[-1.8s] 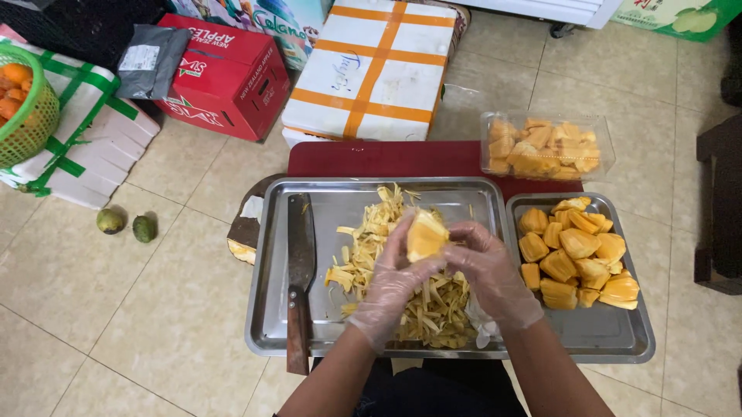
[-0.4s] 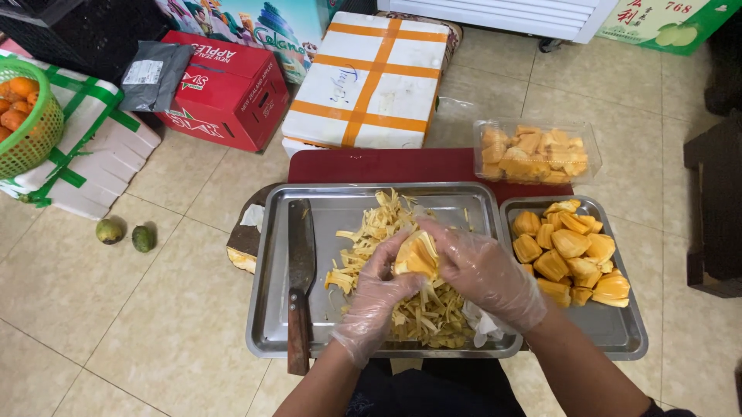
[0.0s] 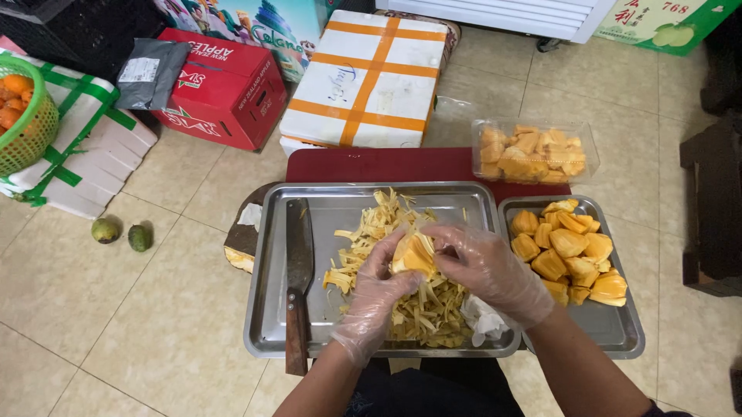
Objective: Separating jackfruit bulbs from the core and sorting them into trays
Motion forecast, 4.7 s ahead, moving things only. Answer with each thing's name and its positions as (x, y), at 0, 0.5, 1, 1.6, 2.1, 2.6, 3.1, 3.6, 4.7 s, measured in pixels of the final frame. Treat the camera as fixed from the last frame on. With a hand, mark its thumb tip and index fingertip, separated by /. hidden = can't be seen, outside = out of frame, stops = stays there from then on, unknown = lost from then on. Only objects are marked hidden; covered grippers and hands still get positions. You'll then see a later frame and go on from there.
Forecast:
yellow jackfruit bulb: (413, 256) (414, 258) (417, 261) (411, 277) (401, 248) (392, 254) stops
left hand: (425, 275)/(407, 232) (428, 277)/(415, 237) (426, 279)/(411, 241) (405, 295)/(421, 246) (415, 278)/(398, 221) (353, 257)/(386, 240) (351, 241)/(373, 234) (397, 256)/(394, 232) (411, 266)/(391, 241)
right hand: (436, 255)/(421, 232) (438, 260)/(419, 228) (448, 260)/(419, 229) (459, 223)/(446, 211) (430, 245)/(418, 221) (437, 235)/(445, 232) (424, 237)/(423, 226) (414, 242)/(413, 232) (416, 248)/(402, 234)

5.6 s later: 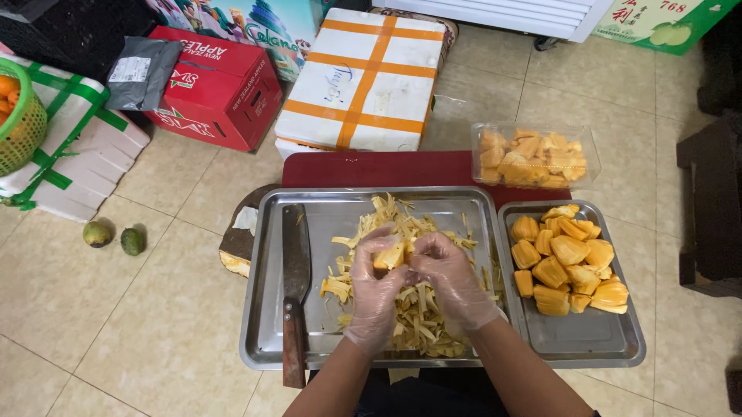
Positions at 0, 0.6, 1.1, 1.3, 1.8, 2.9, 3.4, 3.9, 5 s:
yellow jackfruit bulb: (391, 255) (378, 242) (396, 248) (406, 244) (400, 246) (402, 250) (401, 249) (403, 248) (408, 261)
left hand: (415, 267)/(393, 248) (357, 233)/(372, 225) (367, 233)/(387, 226) (359, 241)/(385, 239) (394, 240)/(389, 230) (396, 242)/(391, 240) (397, 243)/(387, 241) (400, 241)/(392, 239) (400, 243)/(396, 249)
right hand: (407, 261)/(412, 254) (430, 250)/(427, 250) (403, 266)/(403, 232) (426, 248)/(422, 228) (418, 258)/(418, 236) (414, 261)/(413, 254) (419, 256)/(421, 251) (418, 262)/(421, 249) (428, 257)/(418, 251)

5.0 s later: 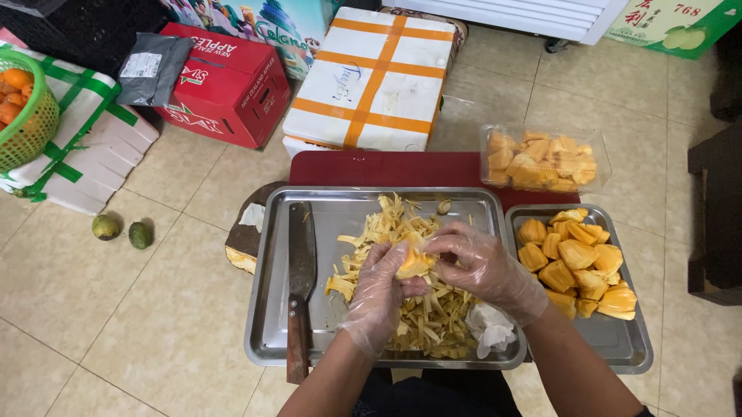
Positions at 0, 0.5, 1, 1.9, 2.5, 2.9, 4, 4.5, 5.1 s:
left hand: (406, 243)/(402, 249) (406, 243)/(403, 249) (410, 244)/(404, 248) (404, 257)/(411, 256) (391, 245)/(400, 238) (399, 252)/(403, 239) (417, 265)/(413, 242) (418, 263)/(412, 243) (414, 257)/(412, 252)
right hand: (434, 258)/(424, 252) (438, 257)/(430, 257) (437, 257)/(436, 253) (455, 235)/(452, 229) (429, 259)/(433, 241) (437, 262)/(438, 249) (438, 268)/(436, 256) (441, 265)/(437, 255) (436, 269)/(435, 252)

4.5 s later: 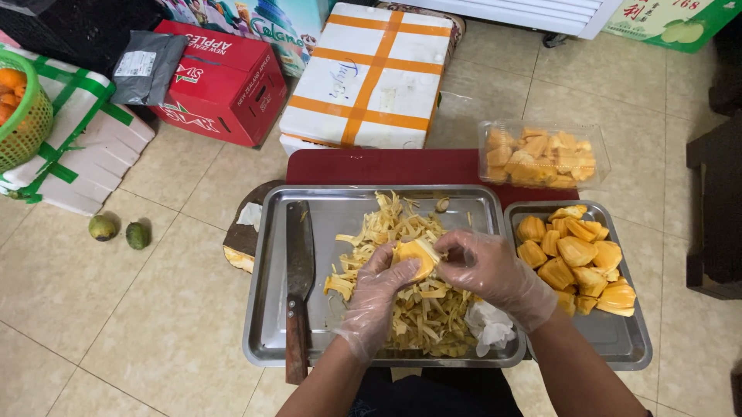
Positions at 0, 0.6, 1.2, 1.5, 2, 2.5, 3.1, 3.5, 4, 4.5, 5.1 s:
yellow jackfruit bulb: (416, 258) (416, 262) (419, 264) (417, 264) (421, 268) (412, 264) (414, 257) (417, 259) (423, 255) (418, 248) (431, 251)
left hand: (417, 263)/(411, 241) (413, 257)/(410, 251) (416, 263)/(418, 253) (414, 257)/(411, 254) (416, 259)/(414, 257) (404, 268)/(415, 241) (406, 264)/(406, 242) (409, 267)/(410, 245) (411, 261)/(408, 252) (418, 260)/(420, 225) (456, 286)/(422, 233)
right hand: (440, 264)/(436, 254) (435, 269)/(434, 251) (446, 263)/(438, 256) (443, 269)/(437, 249) (452, 254)/(446, 253) (467, 231)/(468, 248) (435, 261)/(437, 247) (443, 258)/(437, 251) (452, 254)/(449, 254) (452, 245)/(467, 257) (446, 256)/(452, 253)

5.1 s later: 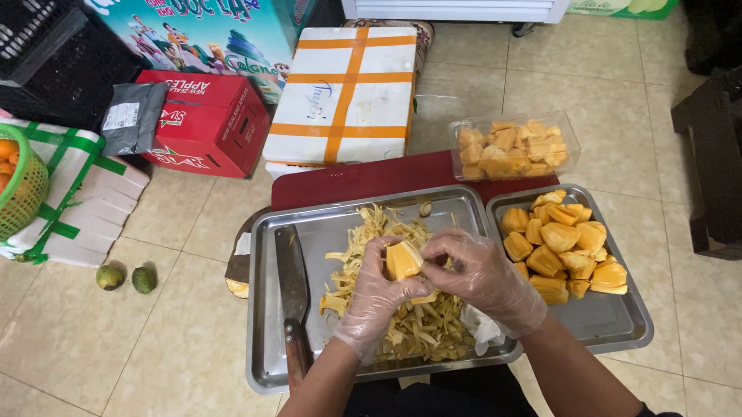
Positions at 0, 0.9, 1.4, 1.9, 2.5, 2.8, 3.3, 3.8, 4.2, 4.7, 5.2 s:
yellow jackfruit bulb: (403, 259) (402, 254) (401, 256) (404, 259) (408, 262) (408, 270) (407, 270) (413, 279) (409, 278) (408, 271) (409, 266)
left hand: (432, 290)/(397, 242) (413, 278)/(399, 227) (387, 255)/(399, 227) (393, 256)/(400, 229) (407, 259)/(408, 239) (408, 258)/(412, 243) (408, 240)/(409, 249) (420, 254)/(418, 254) (421, 266)/(415, 234) (414, 250)/(394, 227) (411, 261)/(395, 233)
right hand: (416, 263)/(421, 259) (436, 250)/(461, 256) (418, 266)/(421, 250) (422, 256)/(430, 260) (434, 260)/(437, 260) (436, 264)/(435, 269) (425, 267)/(433, 266) (431, 275)/(436, 276) (442, 265)/(439, 263) (428, 275)/(429, 266) (431, 265)/(429, 263)

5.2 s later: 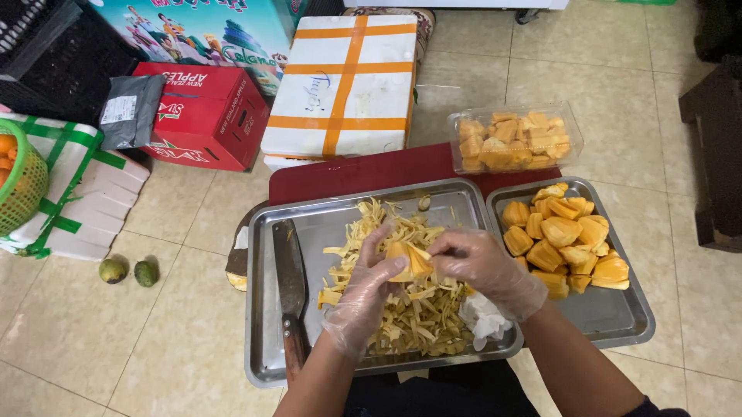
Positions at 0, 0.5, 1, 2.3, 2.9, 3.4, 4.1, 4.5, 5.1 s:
yellow jackfruit bulb: (408, 262) (391, 263) (387, 255) (380, 258) (386, 258) (385, 260) (391, 253) (392, 249) (397, 258)
left hand: (409, 257)/(394, 228) (363, 243)/(397, 234) (361, 247)/(386, 234) (338, 246)/(385, 235) (364, 245)/(384, 240) (365, 251)/(395, 241) (380, 260)/(387, 226) (384, 262)/(381, 225) (414, 282)/(385, 234)
right hand: (430, 261)/(428, 258) (436, 262)/(447, 252) (420, 263)/(425, 257) (440, 256)/(445, 264) (407, 262)/(413, 256) (400, 267)/(400, 264) (403, 275)/(405, 259) (406, 274)/(406, 257) (424, 267)/(423, 258)

